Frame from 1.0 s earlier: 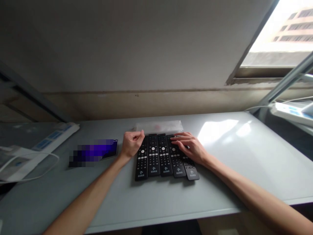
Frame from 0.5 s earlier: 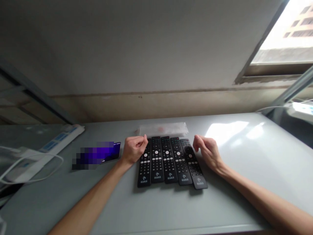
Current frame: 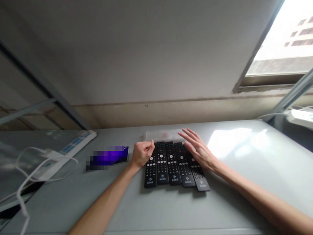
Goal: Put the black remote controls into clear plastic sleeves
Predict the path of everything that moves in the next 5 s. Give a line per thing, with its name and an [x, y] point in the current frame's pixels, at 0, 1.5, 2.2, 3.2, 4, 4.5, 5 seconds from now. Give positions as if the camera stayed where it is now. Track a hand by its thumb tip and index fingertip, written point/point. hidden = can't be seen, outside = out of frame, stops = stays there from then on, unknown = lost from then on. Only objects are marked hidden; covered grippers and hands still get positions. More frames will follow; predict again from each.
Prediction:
clear plastic sleeve: hidden [147, 148] [151, 141] [144, 143] [151, 146] [148, 145] [149, 149]
left hand: [154, 142]/[144, 153] [148, 142]/[147, 129] [153, 144]/[162, 131] [162, 147]/[163, 147] [165, 150]/[171, 140] [165, 151]/[166, 150] [165, 150]/[167, 152]
right hand: [184, 144]/[178, 134] [175, 158]/[165, 146] [174, 159]/[163, 145] [175, 161]/[158, 154] [174, 162]/[162, 155] [174, 163]/[161, 159] [176, 166]/[166, 160]

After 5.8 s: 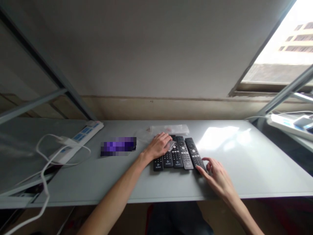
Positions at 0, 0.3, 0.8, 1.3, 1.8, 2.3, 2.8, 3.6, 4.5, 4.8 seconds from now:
black remote control: [195, 155] [204, 151] [188, 132] [184, 136] [183, 137] [186, 141] [186, 138] [187, 139] [176, 141] [174, 139]
clear plastic sleeve: [156, 140] [155, 139] [150, 132] [151, 134] [150, 135] [150, 135] [150, 135] [152, 135] [156, 137] [165, 137]
left hand: [170, 143]/[172, 143] [170, 143]/[172, 142] [161, 134]/[166, 132] [167, 136]/[169, 135] [164, 141]/[169, 137] [167, 138]/[169, 134] [170, 139]/[170, 136] [170, 138]/[173, 136] [171, 139]/[172, 139] [175, 142]/[183, 134]
right hand: [199, 165]/[203, 161] [214, 156]/[215, 160] [197, 123]/[198, 131] [195, 129]/[193, 130] [195, 129]/[192, 133] [197, 131]/[195, 135] [196, 130]/[195, 133] [198, 130]/[197, 134] [187, 140]/[185, 138] [184, 141]/[187, 136]

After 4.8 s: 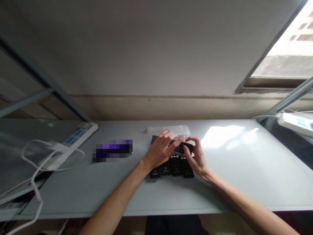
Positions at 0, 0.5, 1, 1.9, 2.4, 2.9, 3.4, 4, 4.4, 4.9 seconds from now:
black remote control: [172, 145] [170, 144] [155, 145] [220, 141] [213, 143] [221, 149] stops
clear plastic sleeve: [161, 144] [162, 144] [162, 145] [217, 133] [212, 139] [222, 147] stops
left hand: [173, 148]/[182, 139] [165, 143]/[165, 141] [168, 145]/[169, 139] [161, 139]/[162, 142] [163, 141]/[164, 145] [165, 141]/[165, 144] [166, 146]/[169, 145] stops
right hand: [183, 147]/[186, 141] [187, 146]/[191, 148] [182, 149]/[178, 152] [209, 129]/[219, 120] [206, 137]/[207, 128] [185, 139]/[182, 128] [179, 141]/[176, 133] [183, 140]/[178, 132] stops

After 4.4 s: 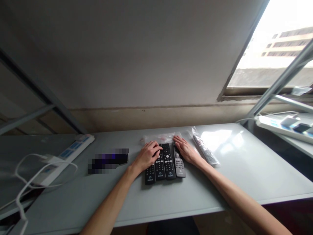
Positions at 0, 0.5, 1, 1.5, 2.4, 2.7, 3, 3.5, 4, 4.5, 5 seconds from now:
black remote control: [179, 160] [179, 160] [179, 160] [179, 160] [179, 160] [179, 160] [179, 160] [179, 157] [190, 147] [179, 151] [178, 144]
clear plastic sleeve: [161, 138] [161, 139] [169, 125] [144, 135] [154, 145] [152, 146] [152, 146] [150, 146] [148, 145] stops
left hand: [160, 151]/[163, 150] [159, 151]/[163, 150] [162, 147]/[164, 141] [147, 133]/[156, 123] [160, 147]/[165, 146] [160, 146]/[166, 144] [159, 148]/[167, 141] [165, 150]/[167, 149] [162, 149]/[166, 146] [161, 148]/[164, 145] [160, 150]/[164, 146]
right hand: [176, 144]/[172, 139] [176, 143]/[172, 139] [190, 135]/[184, 125] [171, 150]/[162, 142] [172, 155]/[169, 152] [172, 153]/[170, 155] [169, 160]/[162, 157] [175, 158]/[172, 151] [198, 145]/[199, 141] [186, 134]/[186, 141] [192, 133]/[189, 136]

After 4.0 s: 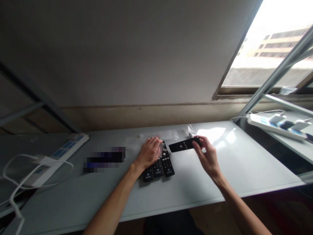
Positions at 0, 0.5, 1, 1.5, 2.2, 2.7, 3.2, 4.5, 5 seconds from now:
black remote control: [185, 145] [175, 148] [175, 142] [177, 144] [177, 144] [178, 144] [178, 141] [172, 140] [160, 147]
clear plastic sleeve: [144, 144] [143, 144] [142, 143] [142, 143] [145, 144] [144, 143] [144, 143] [141, 145] [150, 147]
left hand: [159, 147]/[162, 144] [157, 146]/[161, 143] [156, 148]/[160, 144] [156, 143]/[159, 139] [157, 145]/[160, 141] [158, 144]/[160, 139] [159, 144]/[161, 139] [158, 146]/[159, 142] [165, 150]/[168, 138]
right hand: [194, 142]/[194, 139] [182, 132]/[181, 138] [187, 131]/[184, 134] [189, 132]/[187, 135] [188, 133]/[186, 135] [190, 133]/[188, 135] [191, 132]/[189, 135] [185, 133]/[184, 136] [171, 142]/[176, 141]

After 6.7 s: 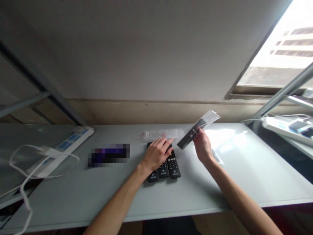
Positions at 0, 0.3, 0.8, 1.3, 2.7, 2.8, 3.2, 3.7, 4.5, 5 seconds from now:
black remote control: [191, 134] [194, 140] [201, 147] stops
clear plastic sleeve: [198, 129] [191, 136] [198, 143] stops
clear plastic sleeve: hidden hidden [164, 135] [164, 135] [167, 137] [170, 138] [153, 150] [165, 164] [158, 138] [151, 132]
left hand: [172, 148]/[174, 140] [169, 150]/[171, 140] [169, 151]/[170, 142] [169, 151]/[169, 141] [155, 136]/[158, 130] [155, 135]/[157, 136] [157, 137]/[157, 135] [169, 152]/[167, 150] [165, 142]/[164, 131] [150, 130]/[144, 125]
right hand: [198, 128]/[196, 131] [189, 138]/[192, 124] [181, 146]/[170, 135] [182, 145]/[175, 135] [184, 141]/[182, 141] [188, 138]/[189, 133] [168, 155]/[167, 141] [171, 157]/[176, 138] [171, 150]/[169, 139] [176, 146]/[172, 145]

